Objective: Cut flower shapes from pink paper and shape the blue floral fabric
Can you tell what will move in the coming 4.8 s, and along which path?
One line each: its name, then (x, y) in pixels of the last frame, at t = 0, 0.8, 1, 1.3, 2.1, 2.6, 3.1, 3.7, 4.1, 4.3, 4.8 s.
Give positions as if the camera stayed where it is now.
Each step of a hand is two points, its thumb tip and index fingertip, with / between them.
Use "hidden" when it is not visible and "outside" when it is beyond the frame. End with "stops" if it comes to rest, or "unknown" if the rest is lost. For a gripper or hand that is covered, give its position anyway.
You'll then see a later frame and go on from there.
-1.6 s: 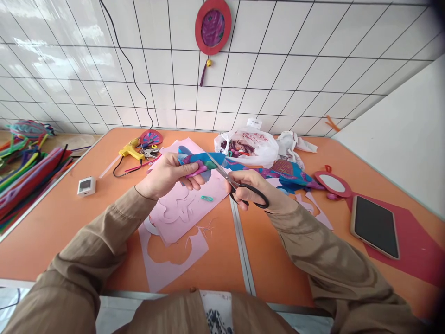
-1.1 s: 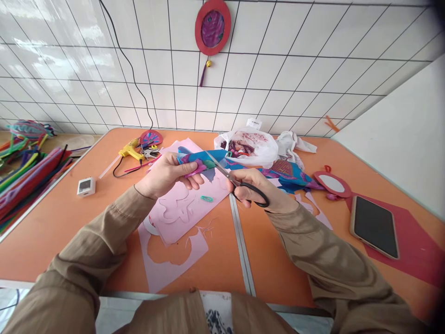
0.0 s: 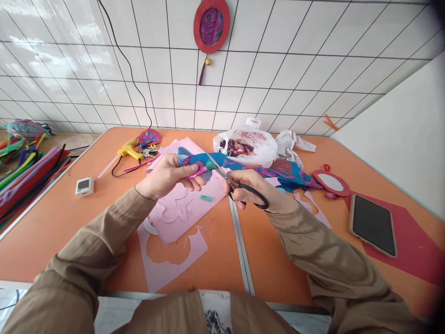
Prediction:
small folded blue floral fabric piece: (199, 163) (199, 161) (198, 162) (199, 161) (198, 163) (198, 163) (200, 168) (202, 173) (202, 173) (202, 173) (200, 170)
left hand: (206, 166)/(203, 176) (204, 166)/(201, 178) (205, 165)/(201, 176) (203, 165)/(201, 174) (202, 165)/(198, 177) (202, 166)/(198, 176) (205, 171)/(202, 181) (207, 177)/(203, 187) (208, 178)/(202, 187) (208, 177)/(202, 188) (205, 173)/(200, 183)
right hand: (231, 196)/(230, 194) (232, 195)/(230, 194) (231, 196)/(231, 193) (230, 196)/(233, 193) (230, 196)/(234, 193) (234, 194)/(234, 194) (239, 197)/(231, 196) (241, 200)/(230, 199) (238, 202)/(229, 198) (236, 201)/(232, 198) (233, 198)/(233, 196)

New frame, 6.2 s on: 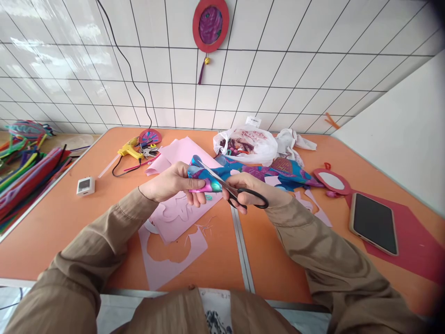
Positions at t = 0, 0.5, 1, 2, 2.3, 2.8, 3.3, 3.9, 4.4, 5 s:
black-handled scissors: (232, 190) (231, 190) (236, 187) (198, 243) stops
small folded blue floral fabric piece: (206, 179) (206, 181) (200, 182) (178, 143) (189, 151) (194, 154) (214, 175) (213, 168) (215, 171) (220, 172)
blue floral fabric scrap: (221, 172) (222, 173) (198, 204) (198, 204) (200, 203) (240, 179) (253, 197) stops
left hand: (212, 185)/(208, 194) (212, 188)/(207, 197) (206, 191)/(199, 198) (187, 147)/(186, 158) (195, 154)/(195, 167) (201, 159)/(201, 166) (225, 181)/(219, 186) (225, 184)/(221, 182) (223, 178)/(216, 180) (222, 179)/(215, 181)
right hand: (238, 201)/(226, 199) (233, 205)/(228, 199) (243, 203)/(230, 198) (204, 261)/(202, 237) (204, 230)/(195, 223) (253, 154)/(244, 157) (260, 147)/(253, 148) (214, 169)/(220, 172) (212, 176)/(216, 174) (215, 177)/(219, 176)

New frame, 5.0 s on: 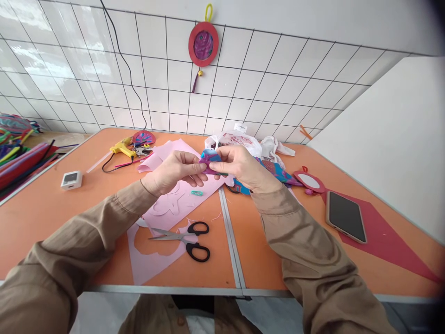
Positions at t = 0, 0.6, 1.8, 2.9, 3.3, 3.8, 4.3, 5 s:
small folded blue floral fabric piece: (211, 162) (206, 166) (208, 159) (206, 158) (203, 150) (211, 155) (206, 166) (206, 161)
left hand: (212, 167)/(205, 171) (212, 170)/(199, 164) (204, 158)/(197, 161) (204, 162)/(195, 161) (199, 151)/(197, 155) (196, 166)/(208, 165) (210, 166)/(205, 172) (208, 158)/(205, 166)
right hand: (206, 167)/(209, 167) (202, 172)/(209, 173) (199, 168)/(209, 168) (202, 167)/(210, 167) (216, 140)/(217, 152) (202, 156)/(208, 161) (203, 169)/(205, 171) (202, 159)/(209, 168)

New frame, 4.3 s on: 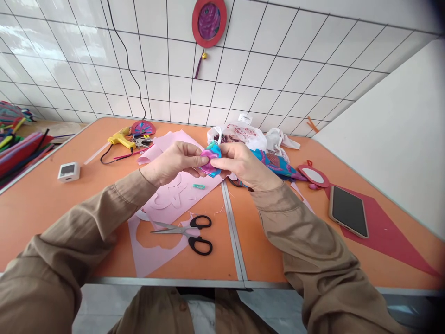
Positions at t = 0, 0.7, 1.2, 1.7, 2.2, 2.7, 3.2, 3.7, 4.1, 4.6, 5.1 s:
small folded blue floral fabric piece: (211, 159) (210, 154) (208, 155) (205, 155) (206, 153) (212, 152) (215, 152) (222, 161) (221, 165) (214, 155) (214, 155)
left hand: (215, 159)/(209, 165) (213, 151)/(209, 159) (212, 159)/(206, 161) (208, 161)/(210, 159) (207, 157)/(211, 157) (213, 161)/(207, 162) (209, 155)/(209, 151) (208, 141)/(210, 170) (218, 156)/(214, 177) (215, 153)/(208, 172) (214, 155)/(209, 175)
right hand: (207, 162)/(209, 164) (206, 151)/(213, 161) (208, 163)/(215, 166) (208, 162)/(217, 166) (205, 160)/(213, 162) (212, 153)/(216, 155) (217, 152)/(218, 146) (222, 156)/(221, 156) (218, 161)/(217, 161) (223, 136)/(213, 161) (202, 161)/(201, 153)

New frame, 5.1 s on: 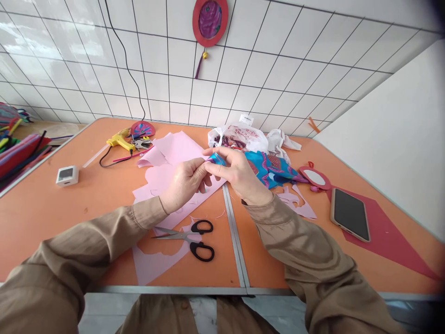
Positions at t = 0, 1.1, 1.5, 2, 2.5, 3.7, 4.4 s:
black-handled scissors: (191, 238) (191, 238) (190, 236) (189, 234) (197, 218) (225, 156) (232, 159)
small folded blue floral fabric piece: (216, 160) (210, 165) (198, 155) (197, 153) (190, 143) (211, 165) (202, 156)
left hand: (216, 159)/(211, 179) (215, 172)/(212, 170) (200, 162)/(203, 158) (198, 161)/(201, 158) (192, 150)/(188, 151) (216, 173)/(214, 173) (207, 155)/(205, 163)
right hand: (203, 166)/(203, 156) (209, 168)/(210, 169) (209, 234)/(202, 232) (207, 236)/(197, 233) (217, 218)/(190, 209) (208, 170)/(214, 156) (220, 170)/(218, 160)

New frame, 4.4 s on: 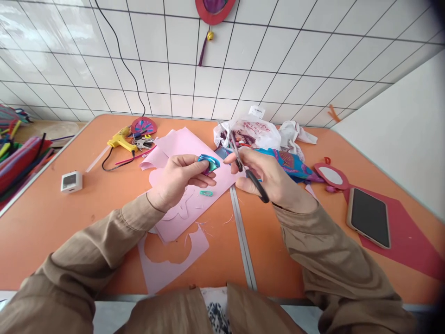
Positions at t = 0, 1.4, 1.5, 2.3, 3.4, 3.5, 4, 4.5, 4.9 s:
black-handled scissors: (243, 169) (239, 178) (236, 179) (230, 181) (229, 180) (229, 180) (235, 181) (231, 183) (229, 182)
small folded blue floral fabric piece: (209, 163) (203, 159) (201, 157) (204, 160) (203, 160) (203, 160) (204, 161) stops
left hand: (214, 163)/(212, 170) (210, 166)/(206, 166) (209, 164)/(204, 165) (215, 171)/(206, 169) (214, 168)/(206, 170) (213, 168)/(205, 171) (214, 166)/(208, 169) (214, 170)/(210, 174) (211, 169)/(209, 173)
right hand: (229, 181)/(227, 168) (221, 184)/(216, 165) (221, 190)/(214, 168) (212, 192)/(209, 175) (210, 193)/(221, 191) (210, 194)/(221, 191) (214, 195)/(219, 187) (215, 198)/(226, 193) (213, 199)/(219, 190)

